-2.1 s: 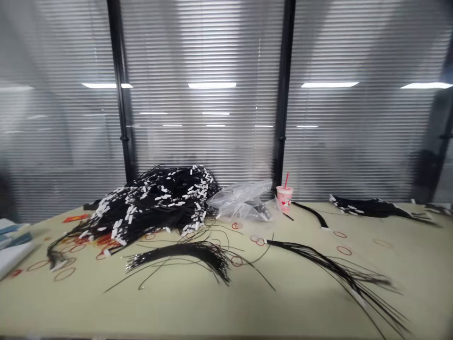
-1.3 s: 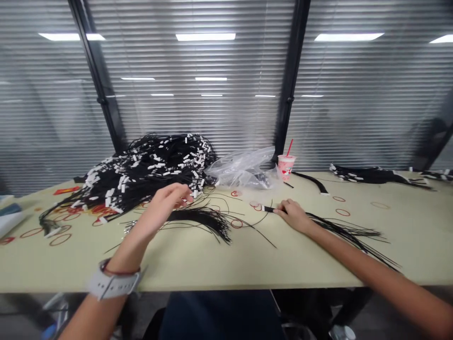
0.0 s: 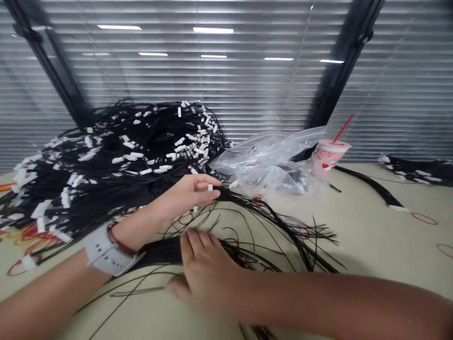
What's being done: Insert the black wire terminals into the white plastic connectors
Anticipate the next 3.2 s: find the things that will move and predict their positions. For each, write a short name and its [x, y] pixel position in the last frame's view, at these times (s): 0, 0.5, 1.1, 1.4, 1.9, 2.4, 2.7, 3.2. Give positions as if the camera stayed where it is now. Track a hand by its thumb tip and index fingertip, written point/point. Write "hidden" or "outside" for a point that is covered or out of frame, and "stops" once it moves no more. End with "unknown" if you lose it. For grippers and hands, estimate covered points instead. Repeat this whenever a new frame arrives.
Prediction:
flat black wire harness with white connectors: [273, 215] [265, 228] [271, 230] [266, 230] [266, 230] [269, 238] [269, 237] [271, 233]
bundle of loose black wires with metal terminals: [191, 251] [253, 263] [264, 255] [258, 250] [257, 251] [263, 254] [264, 252] [261, 256]
left hand: [220, 192]/[220, 186] [199, 233]/[202, 220] [197, 255]/[201, 238] [197, 253]/[198, 244] [197, 253]/[196, 244] [194, 248]/[190, 259] [191, 238]/[188, 252] [205, 226]/[199, 218]
right hand: [164, 292]/[180, 238] [271, 257]/[250, 258] [237, 295]/[231, 309] [229, 271]/[218, 279] [225, 274]/[218, 279] [229, 288]/[218, 292] [230, 287]/[216, 294] [234, 232]/[234, 218]

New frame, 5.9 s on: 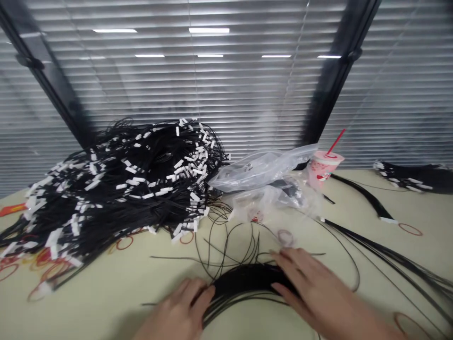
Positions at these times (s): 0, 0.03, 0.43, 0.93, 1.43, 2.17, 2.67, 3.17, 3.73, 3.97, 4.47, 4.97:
bundle of loose black wires with metal terminals: [251, 278] [250, 279] [241, 290] [242, 284] stops
looped black wire harness with white connectors: hidden hidden hidden hidden hidden hidden hidden hidden hidden hidden [189, 128] [209, 119]
single black wire: hidden hidden hidden [223, 235] [278, 158] hidden hidden hidden hidden hidden hidden hidden
right hand: [300, 272]/[287, 251] [288, 277]/[277, 257] [231, 253]/[224, 252] [239, 231]/[235, 233] [316, 149]/[310, 147] [235, 285]/[211, 267] [270, 255]/[260, 245] [191, 218]/[188, 211] [145, 209]/[142, 191] [163, 185]/[160, 180] [200, 130]/[187, 122] [221, 144]/[218, 132]

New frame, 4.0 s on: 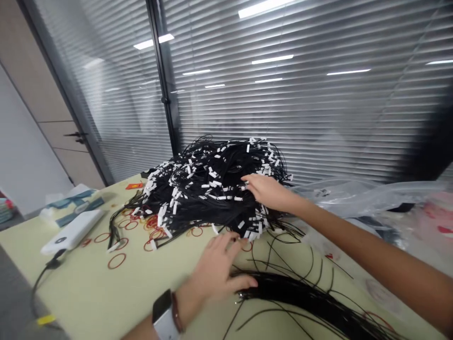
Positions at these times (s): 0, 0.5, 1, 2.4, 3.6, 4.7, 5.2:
bundle of loose black wires with metal terminals: [315, 301] [315, 301] [315, 301] [315, 301] [315, 301] [315, 301] [347, 315]
looped black wire harness with white connectors: hidden [296, 143] [297, 137] [305, 225] [282, 101] [411, 180] [416, 186]
partly wired black harness with white connectors: hidden hidden [296, 138] [290, 256] [259, 130] [310, 166] [286, 225]
left hand: [258, 286]/[249, 242] [270, 193]/[250, 166] [268, 152]/[260, 139] [264, 260]/[265, 263] [232, 115]/[229, 116] [261, 163]/[260, 163] [235, 217]/[233, 212]
right hand: [248, 186]/[241, 182] [321, 146]/[303, 139] [315, 159]/[310, 148] [303, 183]/[295, 179] [336, 127]/[334, 127] [446, 190]/[433, 194] [344, 291]/[343, 291]

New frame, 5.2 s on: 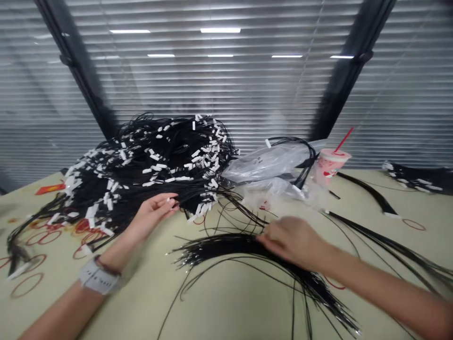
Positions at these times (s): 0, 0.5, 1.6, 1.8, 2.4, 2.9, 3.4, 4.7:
bundle of loose black wires with metal terminals: [265, 249] [263, 246] [266, 243] [266, 243] [266, 243] [266, 243] [278, 243] [280, 243]
partly wired black harness with white connectors: [226, 195] [237, 225] [236, 220] [241, 226] [244, 211] [287, 177] [255, 233] [247, 243]
left hand: [178, 200]/[178, 195] [192, 228]/[194, 222] [191, 231]/[190, 224] [194, 235]/[196, 227] [190, 226]/[187, 214] [246, 175]/[245, 171] [222, 224]/[217, 217] [206, 253]/[215, 244]
right hand: [263, 234]/[265, 234] [231, 257]/[225, 259] [248, 222]/[239, 222] [249, 222]/[246, 219] [272, 208]/[261, 205] [260, 275]/[247, 253] [264, 255]/[252, 248] [237, 255]/[235, 259]

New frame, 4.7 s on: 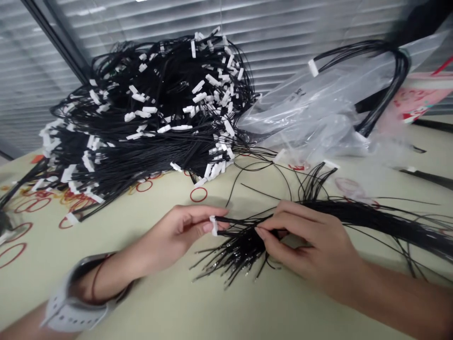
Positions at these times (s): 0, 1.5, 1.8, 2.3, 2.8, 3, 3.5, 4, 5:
partly wired black harness with white connectors: [283, 212] [277, 212] [278, 212] [279, 212] [279, 213] [283, 210] [303, 209] [305, 208] [289, 214]
left hand: [216, 226]/[228, 213] [217, 223]/[228, 212] [216, 224]/[228, 213] [218, 225]/[228, 214] [219, 227]/[230, 216] [220, 226]/[231, 215] [237, 221]/[244, 213] [243, 235]/[245, 218] [226, 224]/[240, 214]
right hand: [266, 230]/[264, 235] [266, 236]/[266, 246] [266, 235]/[267, 246] [268, 235]/[268, 247] [269, 232]/[267, 241] [264, 228]/[265, 233] [267, 226]/[263, 229] [262, 235]/[261, 234] [248, 268]/[248, 270]

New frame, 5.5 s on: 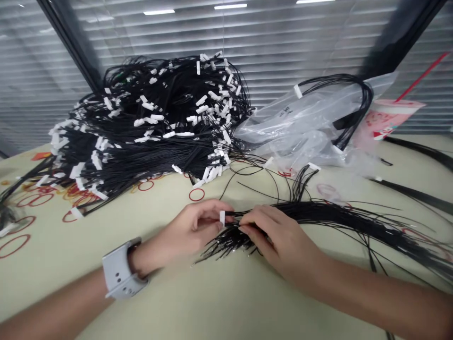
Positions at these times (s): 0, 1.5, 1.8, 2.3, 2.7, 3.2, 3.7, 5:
left hand: [226, 223]/[233, 213] [233, 221]/[238, 211] [232, 225]/[240, 214] [231, 227]/[240, 216] [234, 233]/[244, 221] [235, 224]/[242, 213] [233, 227]/[241, 216] [229, 216]/[229, 213]
right hand: [248, 226]/[244, 230] [256, 227]/[242, 223] [255, 228]/[243, 226] [256, 231]/[241, 226] [255, 233]/[240, 230] [255, 232]/[243, 220] [252, 225]/[248, 218] [251, 231]/[243, 233]

